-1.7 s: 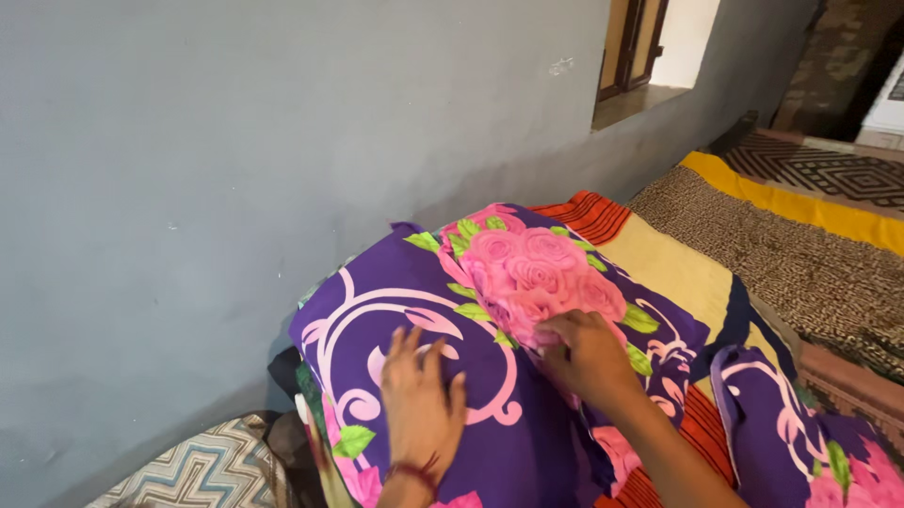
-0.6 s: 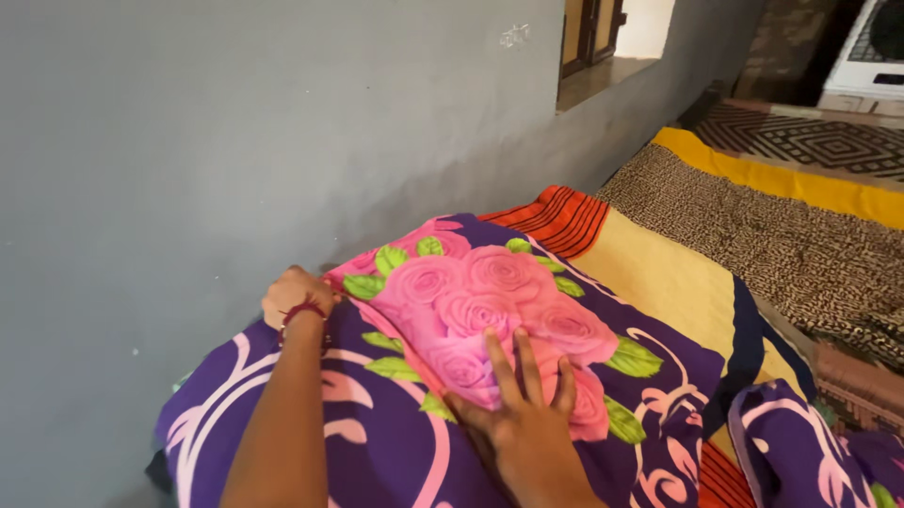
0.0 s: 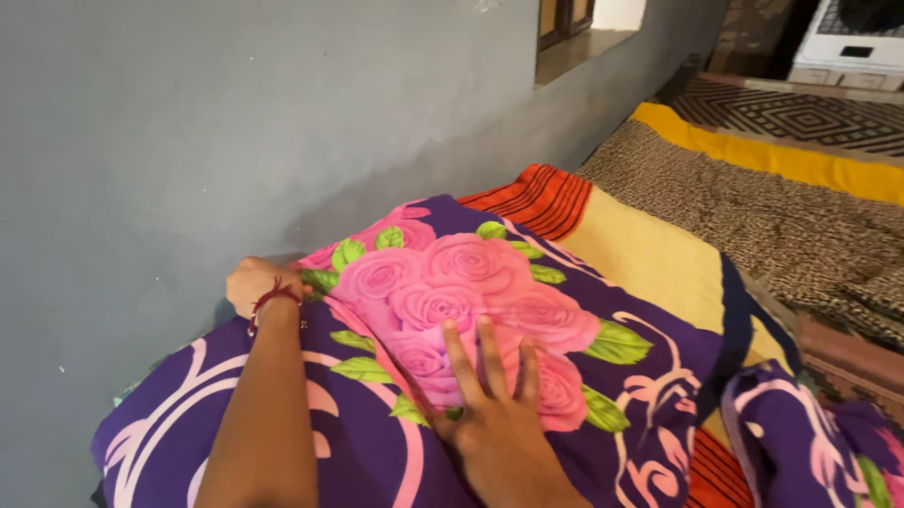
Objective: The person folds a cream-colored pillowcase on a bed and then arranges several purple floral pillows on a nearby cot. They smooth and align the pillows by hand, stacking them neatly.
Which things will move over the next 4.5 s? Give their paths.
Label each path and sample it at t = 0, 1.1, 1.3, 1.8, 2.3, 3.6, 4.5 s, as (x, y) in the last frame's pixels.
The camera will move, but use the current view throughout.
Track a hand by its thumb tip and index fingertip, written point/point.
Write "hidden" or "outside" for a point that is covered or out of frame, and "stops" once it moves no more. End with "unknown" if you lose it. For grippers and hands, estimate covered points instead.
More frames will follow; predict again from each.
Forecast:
purple pillow with large pink roses: (508, 339) (491, 385) (491, 385) (491, 385) (500, 364) (504, 368) (519, 327)
purple pillow with pink swirls: (282, 430) outside outside outside outside (243, 424) (243, 424)
left hand: (294, 272)/(283, 285) outside outside outside outside outside/(394, 443) (423, 317)/(372, 273)
right hand: (440, 427)/(429, 406) (395, 477)/(436, 411) (403, 495)/(454, 414) outside/(453, 421) (521, 483)/(517, 456) (512, 438)/(532, 349) (489, 433)/(516, 313)

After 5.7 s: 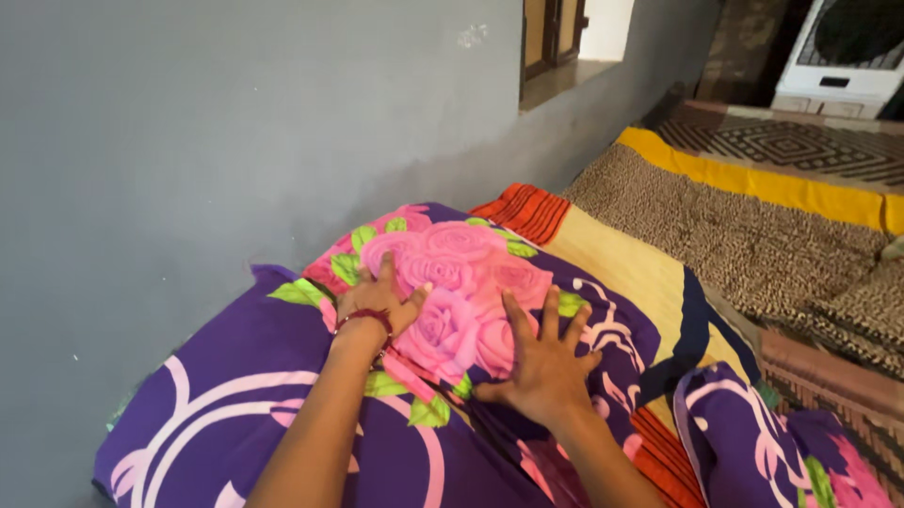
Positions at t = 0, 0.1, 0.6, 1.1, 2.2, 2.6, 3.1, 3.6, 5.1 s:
purple floral pillow: (770, 452) (770, 452) (770, 452) (770, 452) (770, 452) (770, 452) (770, 452) (770, 452) (763, 477)
purple pillow with large pink roses: (494, 325) (493, 328) (505, 353) (503, 348) (490, 354) (469, 352) (429, 312) stops
left hand: (426, 288)/(382, 250) (412, 272)/(377, 264) (372, 275)/(372, 273) (377, 292)/(333, 278) (392, 272)/(367, 255) (402, 279)/(366, 253) (566, 298)/(552, 253) (756, 337)/(746, 308) (821, 438)/(765, 413)
right hand: (478, 399)/(508, 292) (478, 409)/(512, 299) (457, 428)/(443, 397) (466, 432)/(457, 418) (580, 493)/(594, 455) (616, 493)/(627, 477) (841, 414)/(841, 427) (838, 434)/(871, 443) (805, 445)/(794, 460)

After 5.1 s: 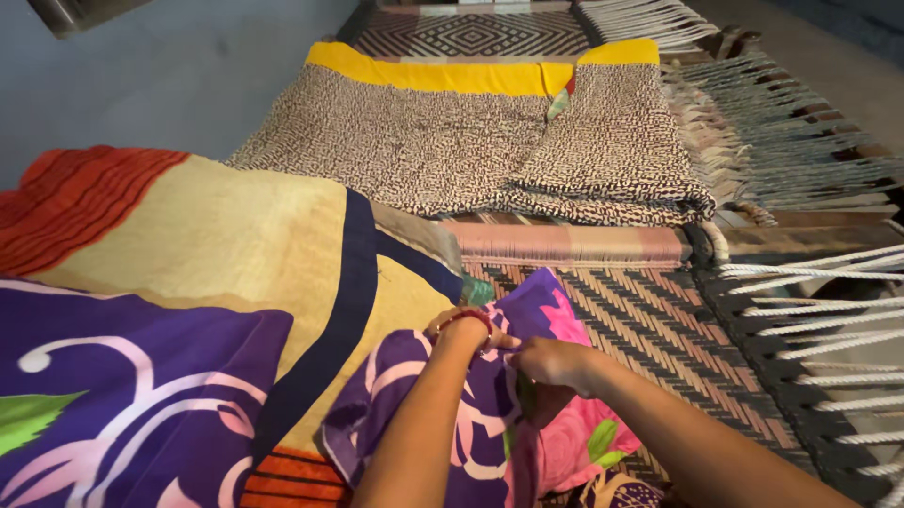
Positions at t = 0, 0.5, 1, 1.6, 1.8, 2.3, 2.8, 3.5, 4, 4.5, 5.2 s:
purple floral pillow: (487, 402) (486, 321) (462, 179) (90, 101) (18, 134) (178, 218) (108, 212) (148, 222) (165, 239) (189, 239) (198, 219)
left hand: (517, 342)/(477, 333) (527, 245)/(469, 230) (436, 76)/(417, 95) outside outside (137, 199)/(112, 235) (30, 155)/outside (99, 204)/(7, 190) (102, 216)/(10, 196) (105, 217)/(23, 200) (119, 203)/(40, 187)
right hand: (506, 357)/(507, 371) (543, 268)/(529, 296) (537, 263)/(465, 300) (312, 185)/(359, 168) (258, 145)/(322, 99) (300, 191)/(318, 216) (228, 217)/(261, 180) (288, 331)/(289, 328) (354, 326)/(348, 338) (350, 260)/(367, 274) (294, 187)/(311, 181)

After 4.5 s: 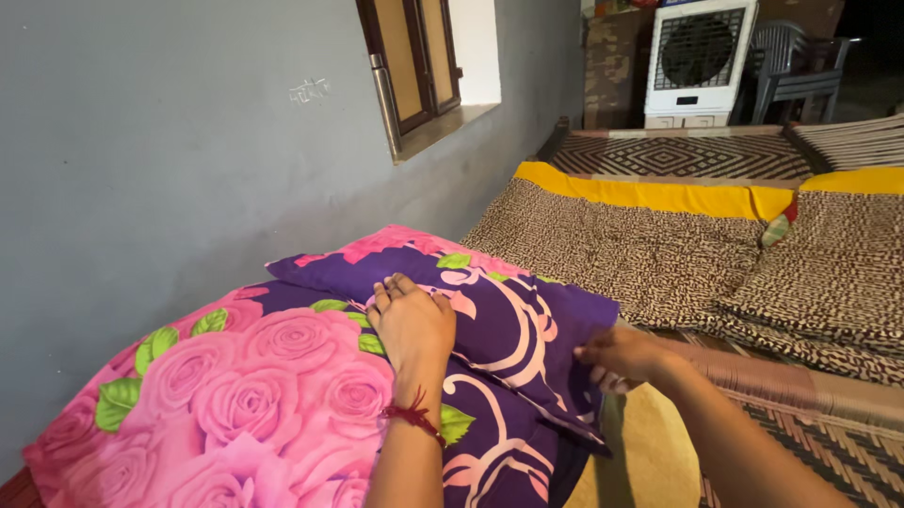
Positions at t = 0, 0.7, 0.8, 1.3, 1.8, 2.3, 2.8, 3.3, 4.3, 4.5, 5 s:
purple floral pillow: (480, 317) (492, 307) (488, 301) (490, 308) (483, 304) (525, 301) (529, 303) (533, 304) (538, 301) (545, 298) (544, 297)
left hand: (434, 293)/(393, 275) (443, 285)/(403, 268) (442, 282)/(400, 265) (441, 286)/(400, 269) (459, 319)/(421, 303) (617, 374)/(540, 329) (564, 362)/(539, 342) (583, 342)/(577, 343) (604, 372)/(571, 338) (573, 369)/(552, 349) (554, 350)/(550, 352)
right hand: (572, 352)/(579, 365) (541, 286)/(548, 281) (538, 274)/(545, 263) (522, 263)/(523, 269) (517, 266)/(516, 266) (619, 308)/(581, 284) (617, 301)/(611, 299) (613, 317)/(607, 308) (603, 354)/(577, 308) (607, 372)/(589, 333) (612, 389)/(587, 373)

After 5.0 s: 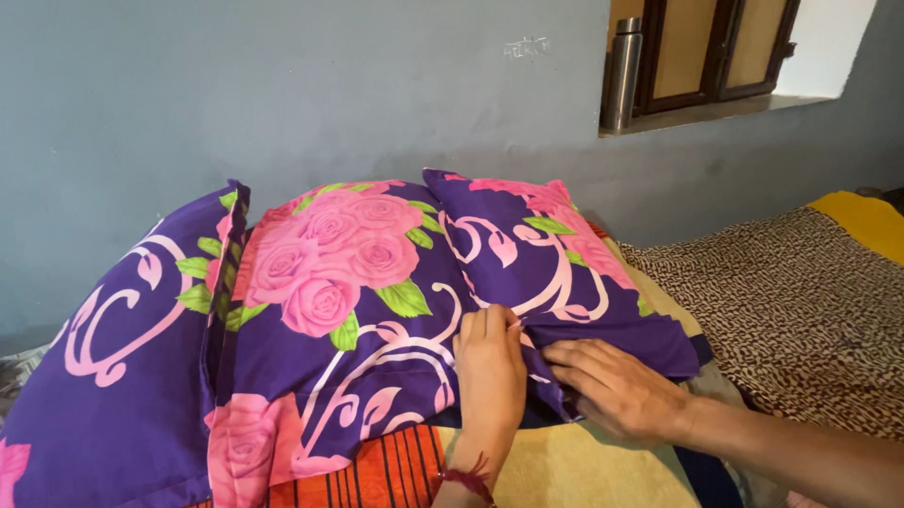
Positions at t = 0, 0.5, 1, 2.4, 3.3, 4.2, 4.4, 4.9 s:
left hand: (518, 323)/(514, 323) (508, 316)/(504, 318) (506, 332)/(514, 313) (533, 341)/(529, 329) (606, 349)/(603, 293) (602, 335)/(599, 305) (600, 328)/(598, 302) (587, 359)/(605, 323)
right hand: (578, 407)/(555, 372) (569, 392)/(546, 366) (581, 352)/(542, 327) (584, 357)/(567, 308) (646, 347)/(618, 303) (634, 355)/(629, 319) (623, 372)/(621, 346) (688, 377)/(666, 335)

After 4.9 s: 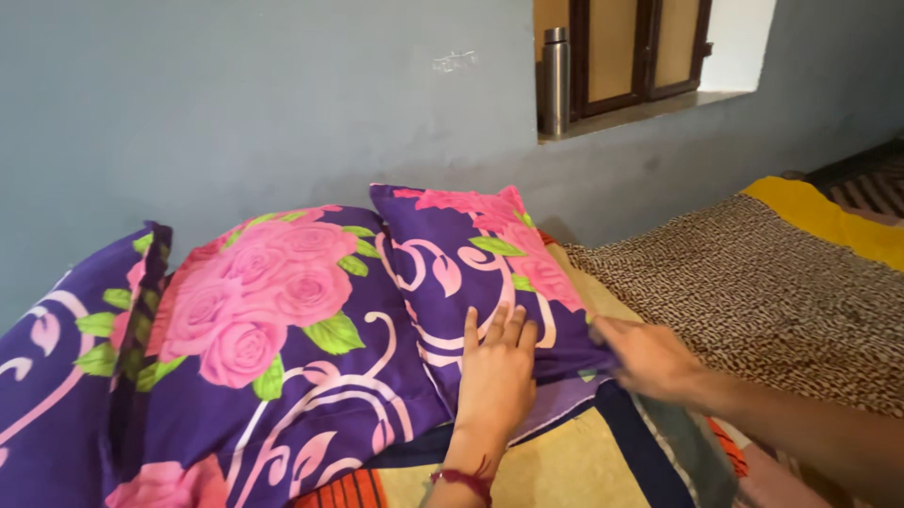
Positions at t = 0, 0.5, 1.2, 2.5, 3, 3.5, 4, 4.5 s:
purple floral pillow: (487, 289) (485, 303) (480, 306) (413, 329) stops
purple pillow with large pink roses: (268, 360) (268, 360) (268, 360) (253, 356) (259, 365) (254, 364) (249, 375) (263, 367)
left hand: (517, 367)/(531, 329) (499, 411)/(501, 407) (530, 458)/(535, 443) (318, 394)/(319, 379) (354, 414)/(350, 418) (343, 418)/(338, 420) (267, 371)/(243, 346) (230, 411)/(151, 417)
right hand: (617, 371)/(593, 333) (650, 374)/(612, 353) (634, 363)/(603, 331) (370, 377)/(361, 366) (366, 415)/(356, 403) (373, 422)/(370, 410) (287, 367)/(269, 322) (304, 349)/(323, 291)

